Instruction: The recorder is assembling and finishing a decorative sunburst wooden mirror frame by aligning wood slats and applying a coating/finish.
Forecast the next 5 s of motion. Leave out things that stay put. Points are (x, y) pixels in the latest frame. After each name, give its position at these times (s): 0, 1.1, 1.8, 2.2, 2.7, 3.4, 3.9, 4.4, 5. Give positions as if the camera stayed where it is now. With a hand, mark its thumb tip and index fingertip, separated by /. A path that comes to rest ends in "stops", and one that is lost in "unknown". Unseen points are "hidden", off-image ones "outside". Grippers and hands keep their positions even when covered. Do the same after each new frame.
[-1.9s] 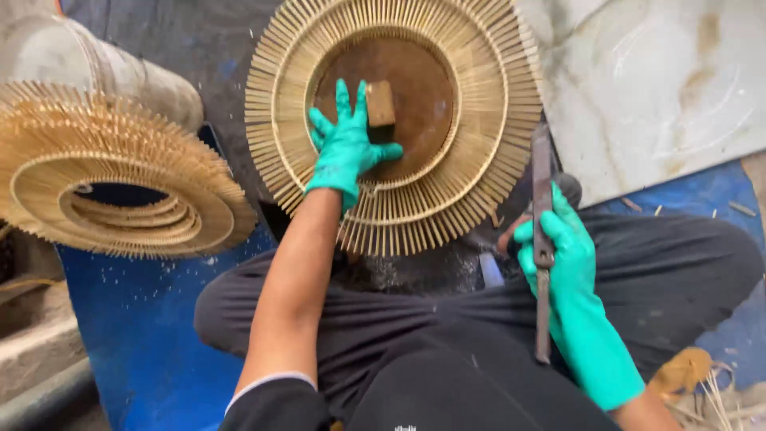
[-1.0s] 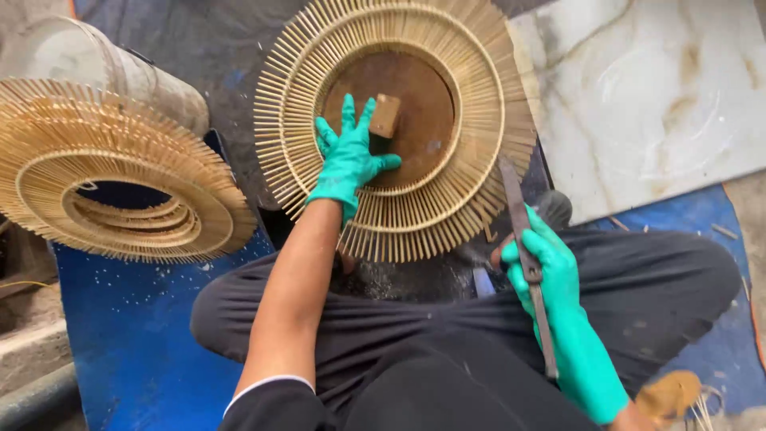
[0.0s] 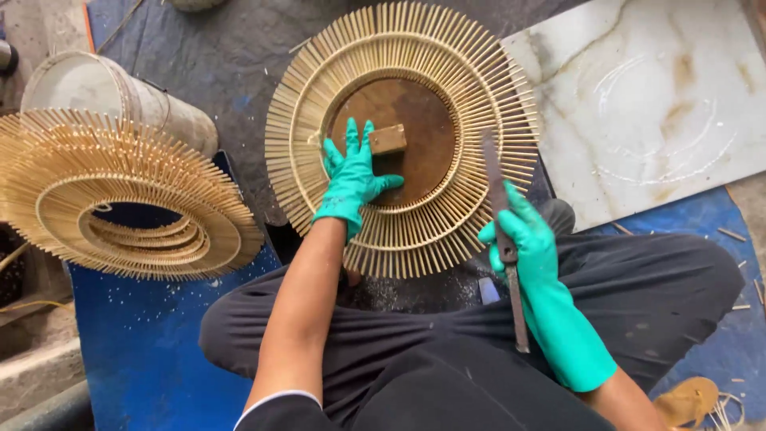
sunburst bamboo mirror frame: (400, 140) (404, 139) (403, 146) (399, 143) (411, 147) (407, 149) (389, 167) (386, 168) (415, 139)
round brown turntable with wooden block: (393, 141) (392, 138) (377, 123) stops
left hand: (399, 183)/(361, 121) (268, 132)/(269, 145) (303, 103)/(293, 94) (367, 60)/(350, 60) (354, 57)/(350, 57) (355, 64)/(339, 71) (304, 108)/(292, 122) (312, 104)/(298, 112) (293, 128)/(274, 129)
right hand: (493, 217)/(486, 191) (537, 128)/(523, 145) (436, 25)/(442, 33) (374, 61)/(398, 47) (370, 53)/(395, 41) (377, 59)/(408, 47) (331, 95)/(350, 71) (335, 84)/(353, 67) (563, 97)/(557, 122)

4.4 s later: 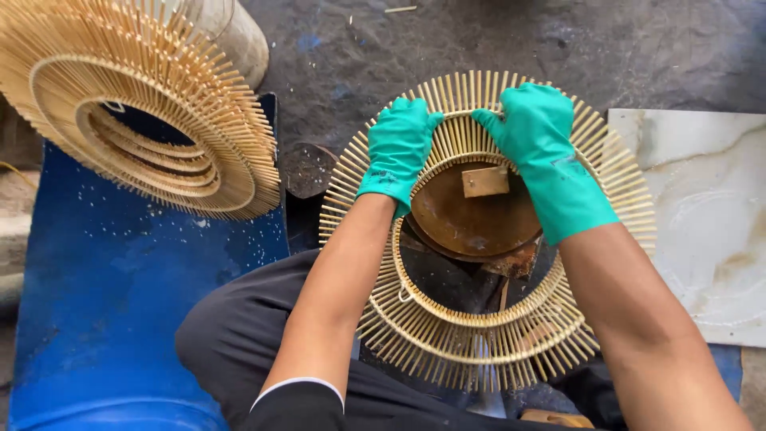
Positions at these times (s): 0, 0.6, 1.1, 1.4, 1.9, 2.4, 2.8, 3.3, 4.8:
sunburst bamboo mirror frame: (483, 233) (525, 213) (526, 216) (539, 213) (525, 200) (529, 187) (519, 172) (564, 214) (469, 178)
left hand: (437, 119)/(416, 118) (408, 141)/(383, 127) (401, 142)/(375, 128) (408, 147)/(380, 129) (390, 175)/(387, 176) (374, 211)/(369, 199) (372, 213)/(371, 208) (392, 203)/(402, 197) (342, 216)/(334, 217)
right hand: (479, 116)/(513, 112) (696, 252)/(665, 262) (509, 90)/(547, 81) (503, 94)/(544, 91) (659, 255)/(675, 265) (705, 244)/(692, 235) (668, 250)/(633, 243) (633, 216)/(619, 207) (725, 275)/(689, 255)

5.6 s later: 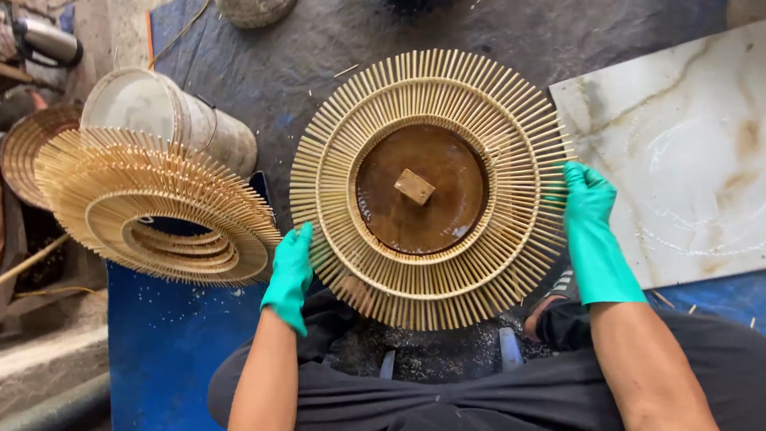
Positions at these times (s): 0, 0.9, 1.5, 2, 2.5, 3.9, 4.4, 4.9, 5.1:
sunburst bamboo mirror frame: (429, 189) (408, 207) (409, 210) (415, 209) (420, 203) (406, 193) (431, 196) (453, 199) (451, 189)
left hand: (306, 230)/(311, 236) (372, 117)/(353, 115) (368, 114)/(347, 116) (332, 151)/(319, 159) (314, 173)/(312, 182) (352, 134)/(332, 123) (319, 163)/(323, 152) (346, 155)/(338, 161) (349, 144)/(338, 152)
right hand: (569, 166)/(565, 167) (392, 113)/(418, 106) (382, 109)/(408, 100) (379, 119)/(406, 109) (528, 108)/(549, 87) (379, 114)/(406, 100) (570, 149)/(591, 139) (600, 195)/(596, 201) (601, 191)/(596, 198)

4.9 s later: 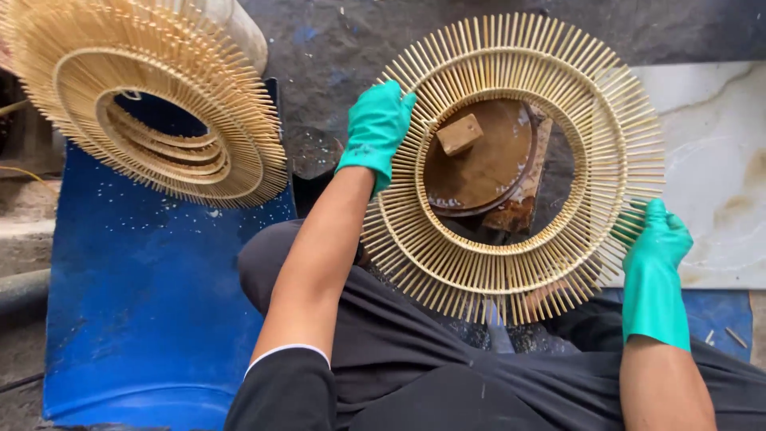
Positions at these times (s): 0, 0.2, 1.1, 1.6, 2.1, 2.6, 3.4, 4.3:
sunburst bamboo mirror frame: (507, 170) (511, 159) (506, 143) (514, 165) (547, 199) (596, 291) (481, 132) (468, 123)
left hand: (409, 92)/(394, 97) (415, 79)/(398, 85) (420, 100)/(416, 113) (447, 105)/(424, 117) (536, 402)/(557, 331) (438, 347)/(477, 352) (340, 186)/(340, 178) (342, 179)/(336, 174)
right hand: (655, 199)/(646, 204) (660, 195)/(650, 201) (657, 174)/(644, 178) (669, 195)/(656, 201) (724, 202)/(710, 196) outside (646, 157)/(642, 164) (611, 143)/(620, 145)

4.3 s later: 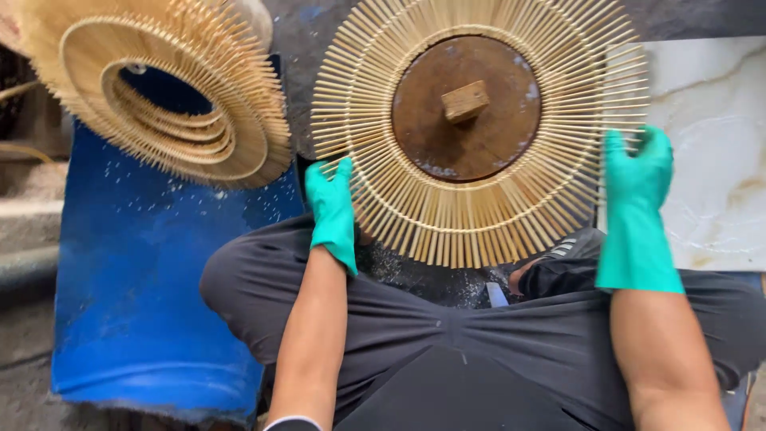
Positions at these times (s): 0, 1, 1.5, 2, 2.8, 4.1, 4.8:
sunburst bamboo mirror frame: (474, 110) (479, 119) (478, 99) (488, 100) (491, 143) (482, 129) (483, 126)
round brown turntable with wooden block: (467, 109) (463, 121) (467, 104) (478, 99) (479, 133) (465, 118) (478, 120)
left hand: (348, 163)/(343, 160) (442, 180)/(409, 105) (444, 176)/(417, 110) (456, 182)/(425, 110) (443, 193)/(428, 120) (440, 187)/(411, 130) (488, 190)/(464, 132)
right hand: (614, 133)/(624, 136) (529, 148)/(546, 101) (524, 138)/(537, 95) (527, 149)/(554, 95) (532, 195)/(563, 140) (726, 212)/(739, 195) (603, 194)/(582, 189)

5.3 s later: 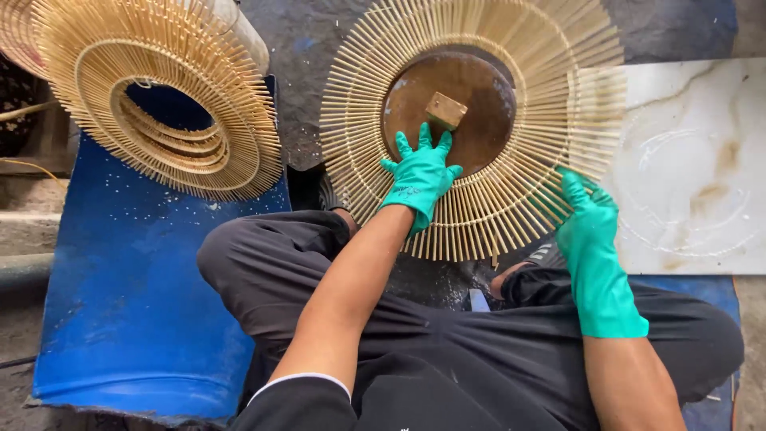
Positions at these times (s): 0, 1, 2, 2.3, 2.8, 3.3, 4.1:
sunburst bamboo mirror frame: (467, 114) (375, 82) (449, 121) (448, 116) (476, 93) (486, 98) (484, 106)
long dark metal knife: hidden hidden hidden hidden hidden (535, 183) (565, 204)
round brown turntable with wooden block: (448, 116) (448, 116) (448, 116) (447, 120) (458, 92) (463, 104) (463, 104)
small notched wooden stick: (494, 249) (494, 249) (494, 249) (494, 249) (494, 249) (509, 188) (545, 205)
left hand: (459, 176)/(447, 134) (249, 147)/(226, 111) (329, 162)/(329, 160) (332, 148)/(334, 141) (455, 157)/(431, 91) (461, 161)/(438, 106) (462, 160)/(433, 95)
right hand: (567, 182)/(559, 175) (702, 136)/(668, 106) (577, 142)/(574, 145) (583, 151)/(576, 155) (607, 174)/(600, 182) (514, 216)/(530, 215) (554, 207)/(551, 210)

